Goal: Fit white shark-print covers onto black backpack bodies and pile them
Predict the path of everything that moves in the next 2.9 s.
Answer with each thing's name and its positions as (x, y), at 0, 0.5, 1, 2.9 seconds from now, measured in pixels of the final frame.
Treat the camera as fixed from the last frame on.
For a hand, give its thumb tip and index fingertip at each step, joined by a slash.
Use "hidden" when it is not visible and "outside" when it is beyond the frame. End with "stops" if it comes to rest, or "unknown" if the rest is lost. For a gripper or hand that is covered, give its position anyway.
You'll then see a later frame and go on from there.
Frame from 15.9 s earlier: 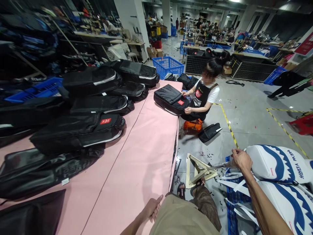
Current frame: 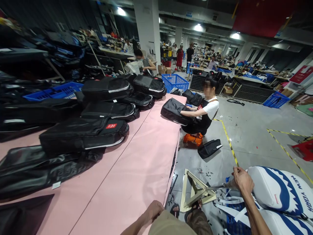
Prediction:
right hand: (235, 168)/(233, 170) (235, 167)/(234, 170) (235, 167)/(233, 169) (230, 166)/(228, 167)

